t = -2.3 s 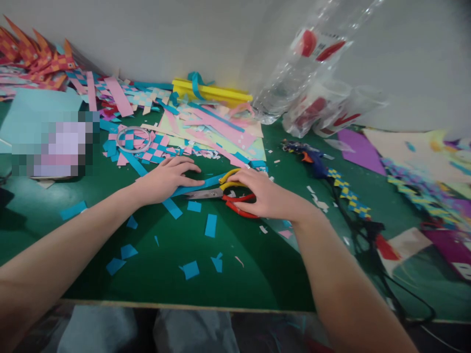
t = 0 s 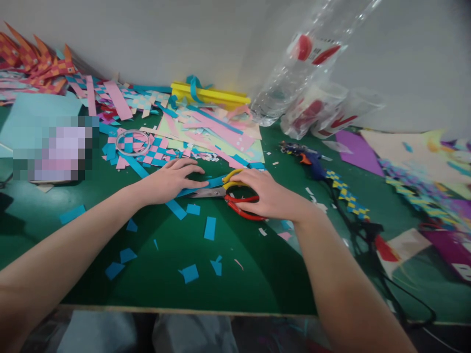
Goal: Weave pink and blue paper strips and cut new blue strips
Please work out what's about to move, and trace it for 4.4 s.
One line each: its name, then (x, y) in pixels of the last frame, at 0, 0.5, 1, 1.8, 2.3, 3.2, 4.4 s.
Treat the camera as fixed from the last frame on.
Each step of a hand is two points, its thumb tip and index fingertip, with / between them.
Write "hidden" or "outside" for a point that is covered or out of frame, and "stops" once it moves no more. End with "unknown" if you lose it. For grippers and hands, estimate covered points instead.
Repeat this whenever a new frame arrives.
red and yellow scissors: (224, 192) (224, 193) (225, 194) (226, 193) (227, 195) (223, 199) (214, 197)
left hand: (181, 181)/(206, 186) (184, 181)/(207, 185) (184, 181)/(207, 186) (185, 183)/(208, 187) (187, 176)/(206, 175) (181, 186)/(199, 191) (182, 186)/(198, 193)
right hand: (233, 204)/(226, 188) (233, 204)/(227, 189) (232, 205)/(226, 190) (236, 201)/(227, 186) (235, 204)/(228, 188) (234, 211)/(225, 192) (222, 210)/(216, 194)

